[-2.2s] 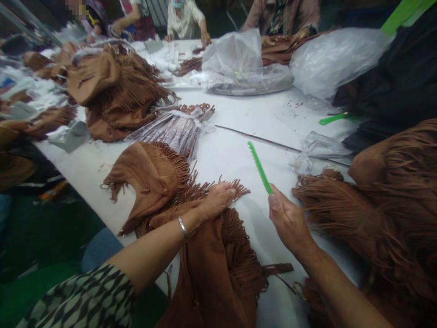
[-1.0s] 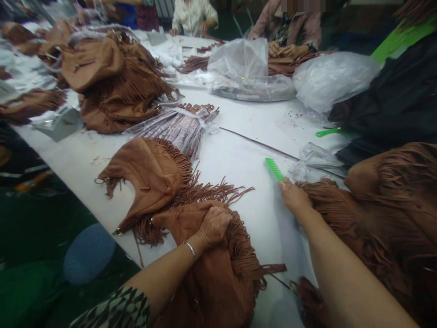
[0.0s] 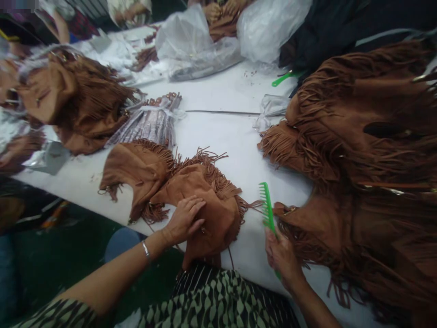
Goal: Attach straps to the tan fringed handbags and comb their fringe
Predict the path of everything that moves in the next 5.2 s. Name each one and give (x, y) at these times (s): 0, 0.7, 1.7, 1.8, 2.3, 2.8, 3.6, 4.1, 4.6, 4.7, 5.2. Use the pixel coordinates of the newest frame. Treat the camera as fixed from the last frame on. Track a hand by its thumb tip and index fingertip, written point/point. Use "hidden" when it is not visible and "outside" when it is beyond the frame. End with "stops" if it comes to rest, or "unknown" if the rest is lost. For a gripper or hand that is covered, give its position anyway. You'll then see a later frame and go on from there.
green wide-tooth comb: (268, 210) (235, 214) (246, 178) (245, 173) (224, 158) (230, 94) (227, 110) (229, 135) (228, 176) (239, 156) (230, 165)
tan fringed handbag: (203, 208) (203, 210) (207, 202) (206, 204) (205, 201) (203, 198) (203, 197) (202, 198) (201, 203) stops
left hand: (200, 218)/(206, 203) (178, 193)/(175, 185) (189, 179)/(191, 172) (197, 178)/(198, 172) (212, 180)/(211, 167) stops
right hand: (265, 227)/(261, 227) (221, 225)/(227, 237) (248, 195)/(248, 203) (247, 190)/(247, 196) (230, 164)/(237, 170) (232, 109)/(238, 123) (227, 114)/(232, 125) (232, 142)/(239, 151) (234, 182)/(239, 186) (242, 170)/(248, 176) (233, 177)/(234, 189)

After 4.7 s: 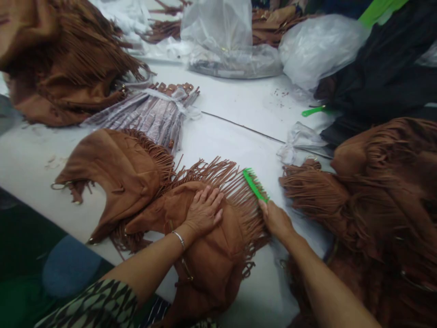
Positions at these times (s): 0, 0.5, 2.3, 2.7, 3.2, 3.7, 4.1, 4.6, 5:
green wide-tooth comb: (256, 187) (250, 202) hidden (390, 187) (257, 246) (299, 217) (235, 243) (256, 249) (243, 236)
tan fringed handbag: (203, 239) (205, 242) (210, 239) (210, 239) (213, 249) (230, 238) (202, 252) (198, 249) (191, 240)
left hand: (221, 211)/(223, 195) (219, 211)/(222, 196) (190, 217)/(180, 212) (188, 218)/(181, 214) (225, 225)/(223, 199) (246, 183)/(233, 175) (213, 214)/(207, 208) (242, 245)/(242, 232) (231, 238)/(233, 225)
right hand: (259, 207)/(262, 213) (255, 222)/(249, 233) unknown

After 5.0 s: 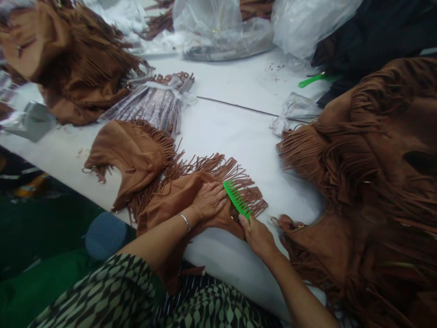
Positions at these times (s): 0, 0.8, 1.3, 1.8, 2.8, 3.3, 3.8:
green wide-tooth comb: (238, 200) (275, 114) (235, 209) (231, 196) (223, 170) (237, 151) (252, 118)
left hand: (226, 201)/(228, 192) (224, 201)/(227, 197) (220, 198)/(221, 190) (220, 198)/(218, 199) stops
right hand: (243, 216)/(244, 222) (272, 127)/(281, 143) (243, 229)/(246, 236) unknown

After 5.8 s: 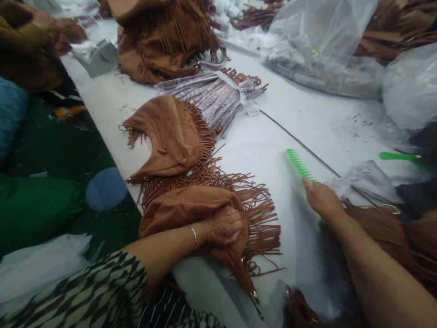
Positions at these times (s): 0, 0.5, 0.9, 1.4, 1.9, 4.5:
green wide-tooth comb: (300, 168) (256, 199) (284, 196) (249, 208) hidden (295, 310)
tan fringed handbag: (198, 219) (195, 218) (196, 213) (194, 214) (194, 213) (175, 158)
left hand: (237, 233)/(235, 231) (237, 232)/(235, 231) (237, 233)/(236, 231) (238, 233)/(236, 231) (237, 233)/(235, 231) (171, 189)/(181, 175)
right hand: (302, 178)/(305, 191) (261, 216)/(263, 224) (285, 211)/(288, 221) (261, 224)/(263, 230) unknown

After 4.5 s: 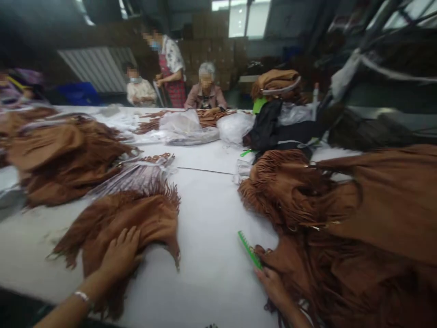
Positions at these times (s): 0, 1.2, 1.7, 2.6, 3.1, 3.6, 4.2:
green wide-tooth comb: (250, 251) (257, 257) (250, 253) (242, 211) (249, 212) (247, 218) (211, 216)
tan fringed handbag: (297, 187) (267, 177) (201, 204) (200, 215) (211, 232) (203, 266) (201, 270)
left hand: (137, 248)/(140, 233) (255, 154)/(251, 149) (176, 193)/(172, 189) (208, 192)/(202, 197) (218, 194)/(215, 200) (198, 246)/(192, 244) (213, 236)/(210, 226)
right hand: (254, 267)/(258, 278) (260, 273)/(256, 264) (254, 267)/(251, 273) (249, 223)/(249, 235) (254, 218)/(255, 229) (253, 226)/(255, 237) (217, 222)/(222, 229)

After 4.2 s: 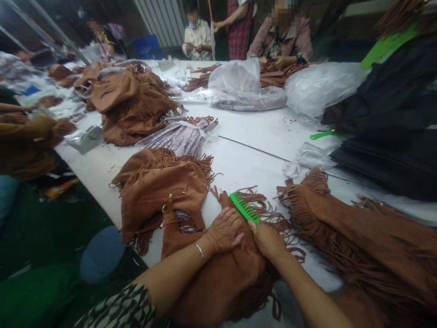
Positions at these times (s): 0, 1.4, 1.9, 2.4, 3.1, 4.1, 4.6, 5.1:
green wide-tooth comb: (245, 209) (289, 161) (263, 218) (300, 176) (262, 204) (252, 200) (270, 168) (263, 232)
tan fringed handbag: (218, 269) (223, 260) (217, 269) (218, 264) (219, 273) (225, 266) (224, 263) (217, 274)
left hand: (243, 236)/(242, 222) (243, 233)/(243, 217) (242, 234)/(243, 219) (241, 231)/(243, 218) (241, 229)/(240, 217) (238, 223)/(235, 213) (239, 221)/(235, 212) (241, 223)/(237, 219)
right hand: (252, 220)/(256, 229) (272, 169)/(268, 182) (270, 235)/(271, 244) (295, 191)/(295, 190) (271, 214)/(278, 220) (255, 213)/(262, 219) (274, 176)/(270, 190) (262, 249)/(262, 256)

